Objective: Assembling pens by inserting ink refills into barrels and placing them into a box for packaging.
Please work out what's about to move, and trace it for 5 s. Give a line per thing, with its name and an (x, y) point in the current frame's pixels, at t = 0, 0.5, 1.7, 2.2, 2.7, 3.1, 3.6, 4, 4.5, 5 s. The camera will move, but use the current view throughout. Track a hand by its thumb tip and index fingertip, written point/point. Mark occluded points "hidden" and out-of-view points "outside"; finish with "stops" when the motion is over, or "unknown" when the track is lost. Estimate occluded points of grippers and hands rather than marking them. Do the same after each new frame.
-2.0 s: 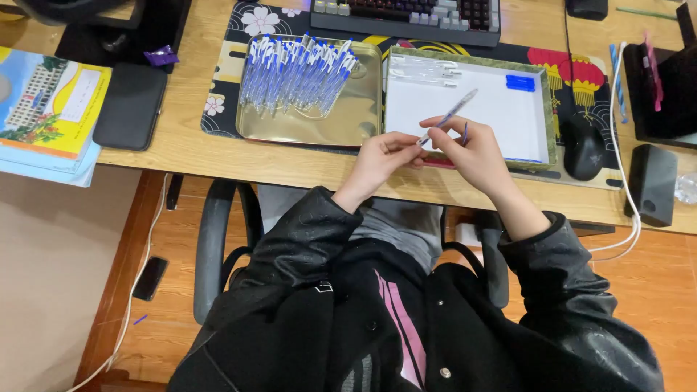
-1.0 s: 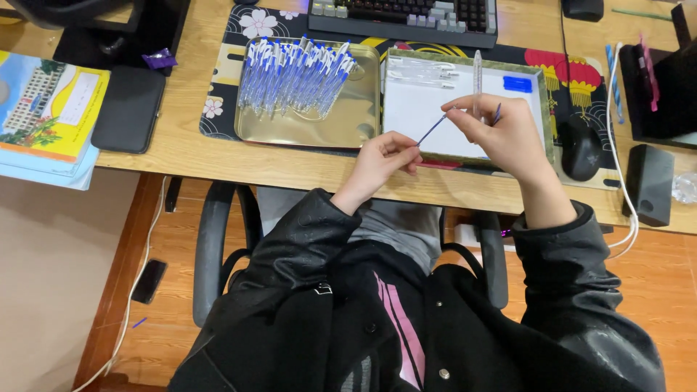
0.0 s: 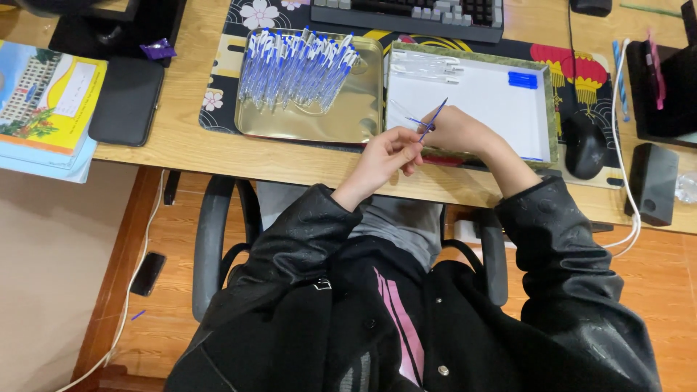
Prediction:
blue ink refill used as a poking tool: (424, 124) (455, 133) (526, 142) (513, 117) (442, 78) (452, 76) (432, 92) (427, 96) (422, 98) (426, 77)
clear pen barrel: (407, 114) (443, 105) (518, 134) (499, 100) (426, 84) (427, 86) (426, 90) (422, 94) (423, 88) (422, 79)
blue ink refill: (433, 120) (418, 128) (514, 146) (509, 149) stops
left hand: (420, 146)/(422, 139) (414, 140)/(422, 135) (435, 162)/(446, 171) (434, 164)/(445, 170) (431, 165)/(442, 173) stops
right hand: (414, 138)/(419, 143) (425, 134)/(417, 131) (523, 148)/(526, 146) (508, 121)/(525, 132) (439, 88)/(443, 84) (445, 89)/(446, 91) (434, 100)/(428, 90) (430, 97)/(427, 92) (428, 101)/(427, 96) (425, 79)/(431, 74)

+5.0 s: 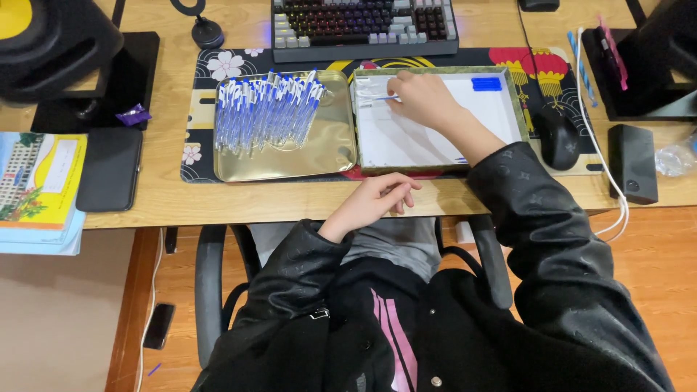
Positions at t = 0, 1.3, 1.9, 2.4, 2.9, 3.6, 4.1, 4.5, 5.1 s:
blue ink refill used as a poking tool: (390, 97) (555, 109) (556, 108) (597, 101) (533, 134) (426, 193) (439, 201) (432, 206) (431, 214)
clear pen barrel with white clip: hidden hidden hidden hidden (324, 111) (398, 152) (387, 163) (390, 164) (389, 173)
blue pen push button: hidden hidden hidden hidden (327, 110) (411, 130) (388, 148) (392, 147) (376, 153)
left hand: (408, 186)/(419, 191) (402, 187)/(412, 190) (398, 182)/(411, 184) (314, 105)/(303, 108) (313, 113)/(314, 108) (399, 166)/(401, 144) (390, 169)/(394, 161) (392, 175)/(391, 152) (397, 179)/(391, 157)
right hand: (389, 99)/(395, 93) (552, 115)/(547, 111) (552, 114)/(557, 116) (584, 103)/(554, 115) (537, 122)/(505, 130) (412, 182)/(402, 177) (416, 187)/(405, 183) (406, 189)/(399, 182) (405, 191)/(398, 185)

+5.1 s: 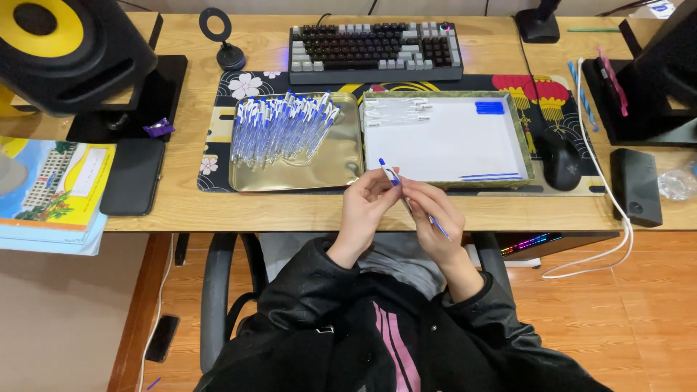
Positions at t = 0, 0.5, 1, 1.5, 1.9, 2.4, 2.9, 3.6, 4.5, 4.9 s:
blue ink refill used as a poking tool: (432, 219) (424, 209) (440, 188) (443, 166) (455, 156) (501, 87) (480, 111) (481, 106) (522, 131) (424, 202)
clear pen barrel with white clip: (394, 182) (388, 176) (397, 192) (403, 174) (401, 174) (397, 174) (395, 175) (385, 197) (389, 203) (391, 182)
blue pen push button: (382, 162) (374, 162) (395, 169) (413, 158) (414, 162) (486, 95) (483, 117) stops
left hand: (402, 188)/(397, 168) (396, 183)/(391, 165) (404, 194)/(394, 173) (410, 182)/(403, 162) (403, 180)/(400, 168) (398, 183)/(399, 179) (395, 182)/(396, 179) (391, 185)/(394, 158) (392, 182)/(392, 167) (366, 165)/(357, 162)
right hand: (408, 197)/(402, 191) (402, 191)/(397, 185) (432, 183)/(431, 171) (416, 165)/(417, 158) (418, 158)/(420, 150) (484, 98)/(487, 95) (482, 119)/(491, 112) (478, 112)/(482, 107) (500, 129)/(494, 134) (405, 204)/(392, 179)

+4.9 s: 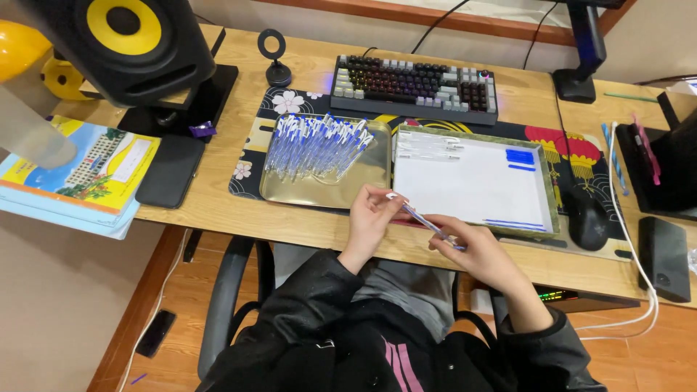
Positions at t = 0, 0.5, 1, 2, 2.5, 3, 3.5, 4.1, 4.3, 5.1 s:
blue ink refill used as a poking tool: (453, 244) (469, 209) (522, 179) (434, 188) (450, 181) (479, 194) (513, 203) (519, 202) (505, 190) (435, 146)
clear pen barrel with white clip: (423, 219) (438, 194) (487, 157) (427, 185) (434, 169) (463, 176) (507, 196) (510, 196) (497, 183) (427, 152)
blue ink refill: hidden hidden (423, 203) (417, 199) (414, 207) (437, 192) (488, 219) (491, 228) stops
left hand: (400, 198)/(390, 194) (414, 210)/(428, 213) (411, 212)/(426, 219) (408, 210)/(424, 216) (418, 220)/(423, 224) (414, 221)/(426, 212) (421, 228)/(430, 225) (422, 230)/(431, 227) stops
right hand: (434, 242)/(424, 216) (432, 200)/(429, 192) (482, 155)/(480, 153) (427, 212)/(431, 210) (425, 187)/(422, 190) (462, 195)/(455, 186) (513, 214)/(514, 219) (509, 218)/(521, 226) (505, 198)/(501, 192) (436, 156)/(438, 152)

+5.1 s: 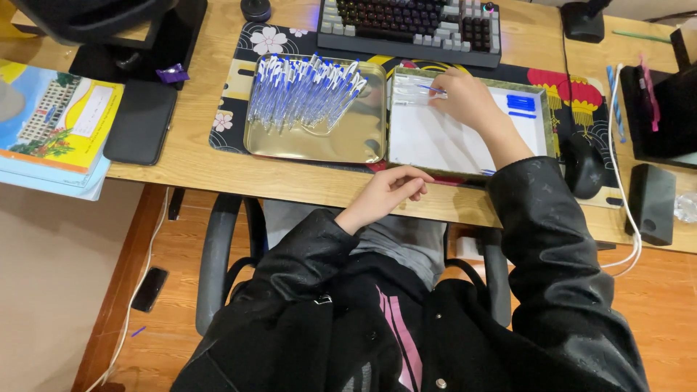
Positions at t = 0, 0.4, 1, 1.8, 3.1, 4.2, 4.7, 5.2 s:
blue ink refill used as a poking tool: (432, 89) (433, 87) (468, 137) (457, 181) (458, 171) (457, 174) (445, 169) (445, 169)
left hand: (420, 182)/(431, 181) (422, 183)/(431, 182) (419, 186)/(430, 182) (421, 186)/(427, 190) (427, 197)/(430, 197) (428, 195)/(429, 204) (428, 203)/(422, 210) (428, 203)/(422, 210)
right hand: (432, 101)/(435, 96) (432, 100)/(434, 93) (460, 129)/(449, 134) (443, 178)/(428, 183) (443, 176)/(432, 176) (435, 177)/(421, 184) (431, 175)/(424, 191) (432, 177)/(422, 186)

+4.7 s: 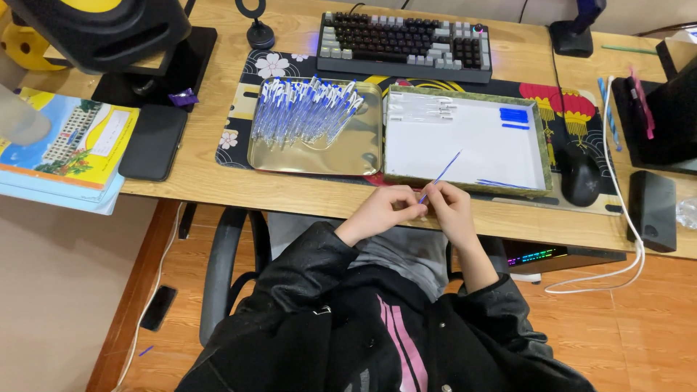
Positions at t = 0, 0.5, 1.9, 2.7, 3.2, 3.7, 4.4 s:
blue ink refill used as a poking tool: (440, 176) (440, 176) (449, 171) (444, 173) (468, 174) (465, 200) (454, 206)
clear pen with blue button and white clip: hidden (343, 120) (348, 99) (426, 169) (427, 168) (426, 186) (421, 185)
left hand: (424, 210)/(418, 216) (424, 210)/(418, 217) (344, 109)/(346, 111) (421, 174)/(426, 167) (420, 175)/(426, 164) (430, 187)/(428, 172) (424, 184)/(418, 170)
right hand: (427, 183)/(421, 198) (428, 185)/(418, 193) (436, 178)/(425, 184) (431, 184)/(421, 184) (453, 177)/(444, 175) (440, 191)/(448, 189) (425, 187)/(428, 189)

